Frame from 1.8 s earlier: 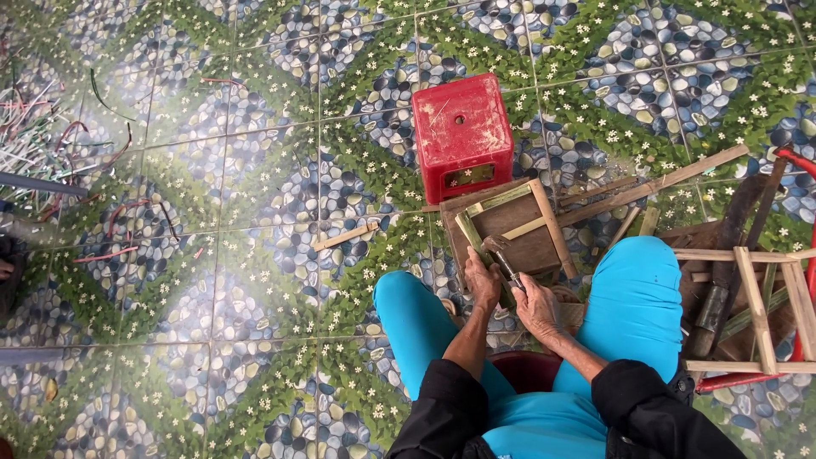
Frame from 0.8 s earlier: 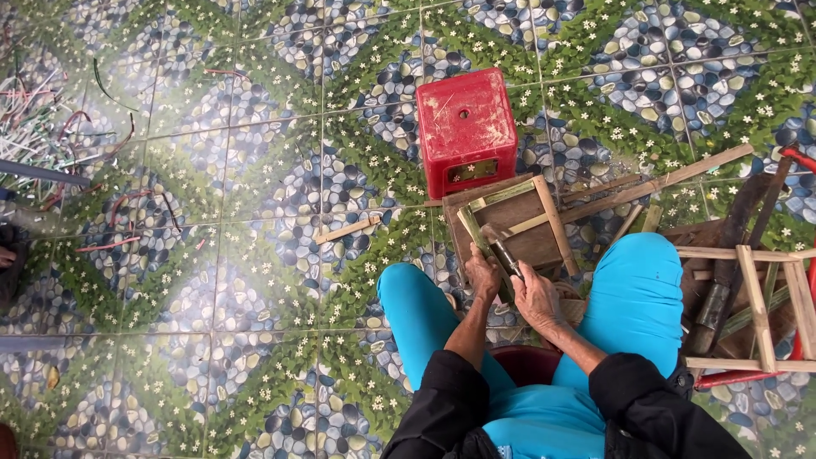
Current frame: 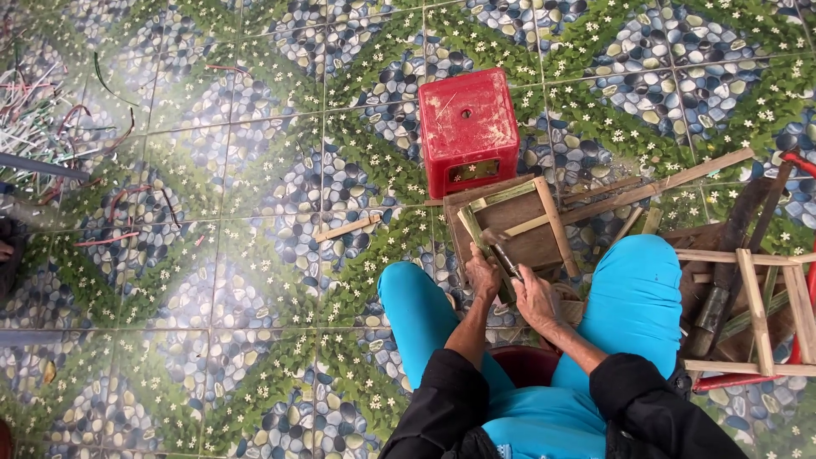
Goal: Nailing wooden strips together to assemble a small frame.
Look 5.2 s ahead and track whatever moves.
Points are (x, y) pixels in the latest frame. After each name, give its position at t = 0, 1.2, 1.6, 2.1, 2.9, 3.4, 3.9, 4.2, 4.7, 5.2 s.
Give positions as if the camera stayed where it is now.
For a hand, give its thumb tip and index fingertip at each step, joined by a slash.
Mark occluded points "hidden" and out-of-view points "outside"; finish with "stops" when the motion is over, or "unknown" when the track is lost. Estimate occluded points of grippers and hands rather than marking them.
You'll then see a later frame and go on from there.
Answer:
claw hammer: (510, 265) (517, 262) (522, 261) (522, 259) (522, 259) (515, 267) (529, 263) (526, 269) (516, 271) (518, 272)
left hand: (491, 259)/(473, 242) (492, 257)/(471, 241) (490, 257)/(469, 242) (489, 258)/(469, 242) (489, 258)/(469, 243) (489, 257)/(469, 242) (489, 260)/(469, 245) (491, 261)/(483, 265) stops
right hand: (514, 281)/(515, 267) (524, 280)/(522, 270) (523, 277)/(523, 271) (519, 275)/(522, 268) (522, 274)/(524, 271) (520, 278)/(521, 276) (523, 280)/(530, 279) (524, 283)/(530, 284) (515, 281)/(522, 285) (512, 276)/(510, 282)

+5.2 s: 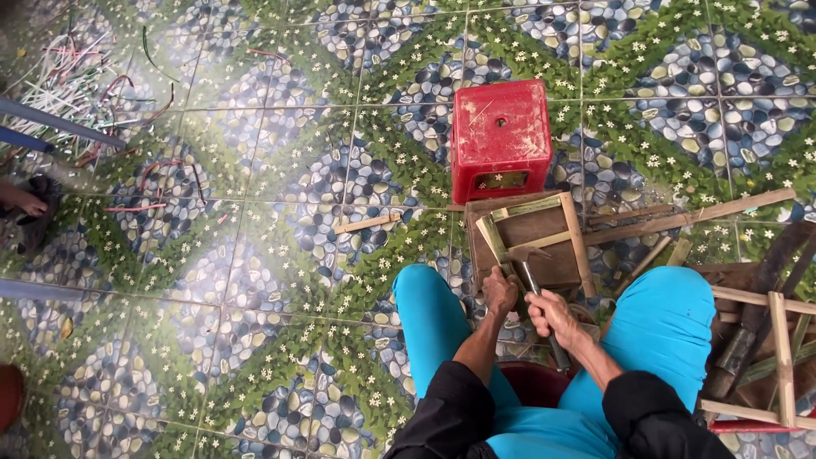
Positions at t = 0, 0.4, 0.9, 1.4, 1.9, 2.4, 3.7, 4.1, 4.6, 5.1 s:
claw hammer: (535, 289) (536, 276) (534, 278) (546, 279) (530, 291) (539, 287) (540, 284) (540, 274) (522, 286) (550, 297)
right hand: (529, 292)/(525, 298) (534, 293)/(540, 291) (529, 294)/(536, 294) (539, 296)/(545, 298) (535, 294)/(542, 295) (537, 298)/(543, 298) (535, 295)/(541, 297) (534, 291)/(540, 293) (522, 295)/(529, 297) (540, 298)/(541, 309)

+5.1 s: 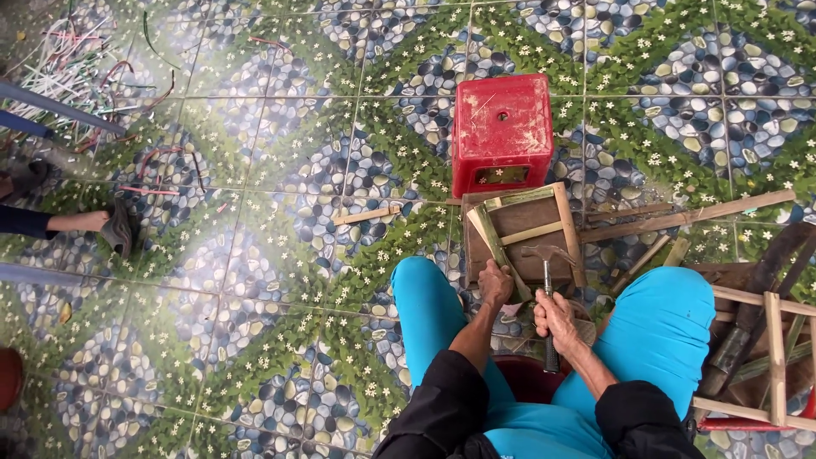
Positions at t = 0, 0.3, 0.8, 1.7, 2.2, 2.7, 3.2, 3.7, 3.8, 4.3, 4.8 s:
claw hammer: (548, 291) (548, 289) (552, 275) (544, 270) (546, 280) stops
left hand: (505, 267)/(499, 271) (507, 269)/(500, 269) (500, 279)/(498, 279) (500, 284)/(504, 287) (509, 285)/(507, 285) (512, 286)/(512, 286) (496, 269)/(496, 260) (504, 270)/(505, 275) (505, 267)/(508, 273) (513, 274)/(511, 277) (484, 239)/(484, 237)
right hand: (538, 291)/(538, 302) (535, 287)/(541, 296) (546, 281)/(550, 292) (536, 276)/(548, 262) (504, 253)/(507, 245) (503, 245)/(507, 247) (505, 260)/(504, 261) (511, 264)/(510, 266) (511, 265)/(509, 266) (518, 269)/(514, 271) (561, 294)/(572, 287)

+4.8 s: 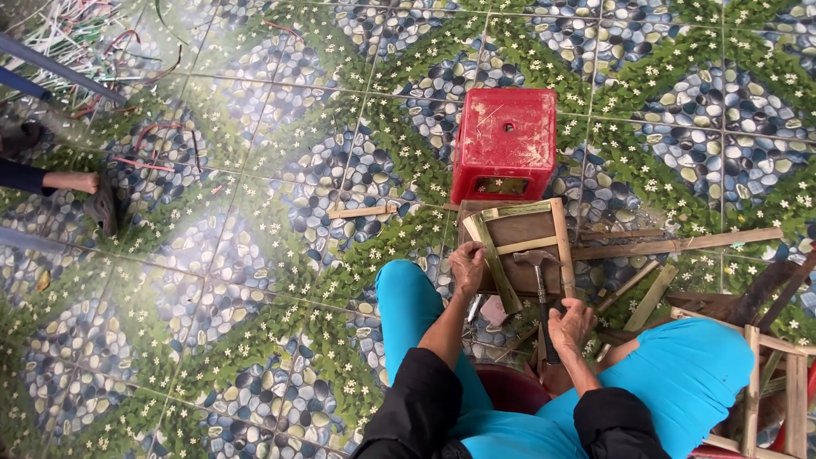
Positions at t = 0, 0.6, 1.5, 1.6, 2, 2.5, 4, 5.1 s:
claw hammer: (543, 298) (544, 301) (544, 299) (545, 299) (548, 295) (538, 285) (525, 286) (534, 283)
left hand: (484, 249)/(484, 246) (492, 250)/(490, 248) (493, 252)/(497, 253) stops
right hand: (554, 311)/(566, 305) (545, 320)/(549, 322) (540, 323)/(548, 322) (542, 323)/(551, 321) (542, 319)/(549, 326) (533, 315)/(549, 309) (527, 308)/(537, 307) (534, 310)/(542, 311)

